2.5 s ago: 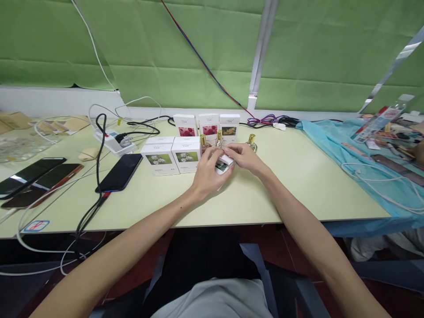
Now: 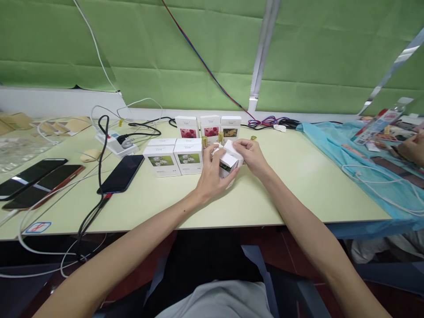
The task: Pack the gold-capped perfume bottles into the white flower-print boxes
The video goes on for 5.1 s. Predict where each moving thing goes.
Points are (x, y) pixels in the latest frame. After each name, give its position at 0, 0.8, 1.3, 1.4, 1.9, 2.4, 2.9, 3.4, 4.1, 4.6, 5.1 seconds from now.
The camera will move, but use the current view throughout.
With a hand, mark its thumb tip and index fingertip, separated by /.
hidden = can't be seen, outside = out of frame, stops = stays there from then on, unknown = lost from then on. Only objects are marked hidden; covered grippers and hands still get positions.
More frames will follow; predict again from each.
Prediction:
left hand: (237, 169)/(229, 152) (238, 169)/(226, 152) (235, 168)/(226, 153) (234, 168)/(226, 153) (232, 169)/(230, 152) (233, 167)/(229, 145) (233, 167)/(226, 144) (230, 163)/(221, 141) (230, 162)/(218, 141) (228, 163)/(220, 142) (227, 164)/(222, 145)
right hand: (231, 143)/(233, 149) (229, 146)/(229, 147) (231, 143)/(230, 148) (232, 142)/(230, 147) (236, 136)/(236, 149) (238, 133)/(241, 149) (242, 130)/(234, 143) (248, 125)/(237, 140) (243, 139)/(239, 137) (247, 144)/(241, 137) (244, 149)/(238, 140)

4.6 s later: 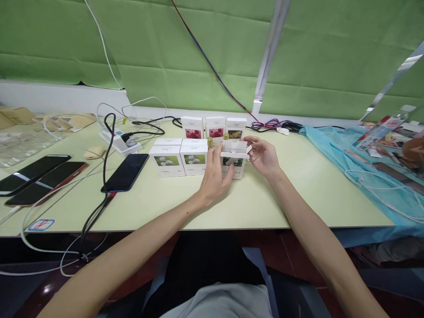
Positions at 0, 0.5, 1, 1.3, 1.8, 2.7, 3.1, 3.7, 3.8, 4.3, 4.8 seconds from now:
left hand: (233, 164)/(226, 144) (232, 165)/(228, 147) (234, 165)/(229, 145) (234, 166)/(231, 147) (236, 165)/(226, 145) (234, 165)/(230, 147) (234, 165)/(231, 149) (233, 166)/(233, 152) (233, 166)/(233, 152) (231, 168)/(235, 157) (232, 166)/(234, 157)
right hand: (253, 146)/(247, 139) (249, 151)/(243, 142) (244, 145)/(240, 142) (245, 146)/(241, 144) (246, 147)/(242, 145) (243, 147)/(241, 148) (243, 148)/(241, 149) (241, 152)/(239, 151) (241, 152)/(239, 150) (240, 153)/(238, 150) (237, 152)/(237, 150)

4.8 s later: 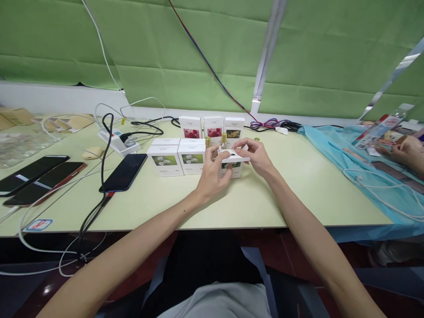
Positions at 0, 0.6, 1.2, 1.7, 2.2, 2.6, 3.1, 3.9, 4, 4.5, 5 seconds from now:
left hand: (229, 166)/(231, 157) (229, 165)/(231, 156) (228, 166)/(229, 157) (228, 165)/(228, 156) (228, 166)/(228, 150) (228, 165)/(226, 151) (228, 165)/(228, 155) (230, 160)/(227, 154) (229, 159)/(227, 154) (224, 155)/(226, 153) (226, 156)/(225, 155)
right hand: (235, 151)/(235, 149) (233, 150)/(236, 149) (233, 151)/(235, 149) (233, 150)/(235, 149) (235, 151)/(236, 148) (235, 151)/(236, 148) (239, 139)/(237, 146) (238, 148)/(237, 142) stops

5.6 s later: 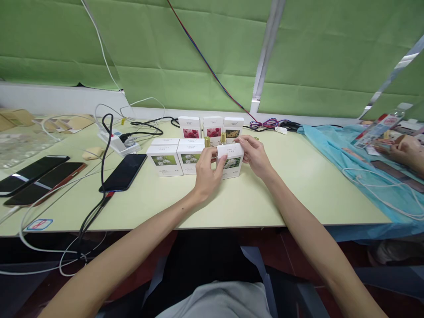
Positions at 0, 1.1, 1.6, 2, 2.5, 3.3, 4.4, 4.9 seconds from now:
right hand: (239, 138)/(236, 144) (235, 142)/(235, 149) (234, 143)/(236, 150) (235, 143)/(236, 149) (234, 143)/(236, 150) (230, 147)/(228, 149) stops

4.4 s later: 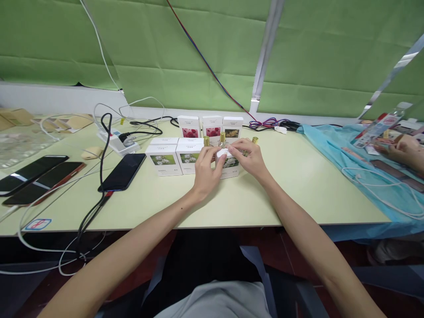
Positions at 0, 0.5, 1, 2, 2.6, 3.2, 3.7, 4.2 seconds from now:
white box with green and white flower print: (228, 163) (228, 164) (228, 163) (229, 163) (226, 163) (226, 162) (230, 156) (232, 154)
left hand: (226, 155)/(225, 151) (226, 156)/(225, 151) (226, 156)/(224, 152) (225, 156)/(223, 153) (228, 165)/(232, 151) (240, 192)/(238, 198) (237, 190)/(238, 195) (236, 189)/(236, 195)
right hand: (228, 148)/(225, 151) (229, 146)/(228, 152) (231, 145)/(233, 154) (237, 140)/(240, 155) (230, 146)/(224, 150) (221, 159)/(223, 150) (228, 151)/(230, 144) (230, 150)/(232, 142)

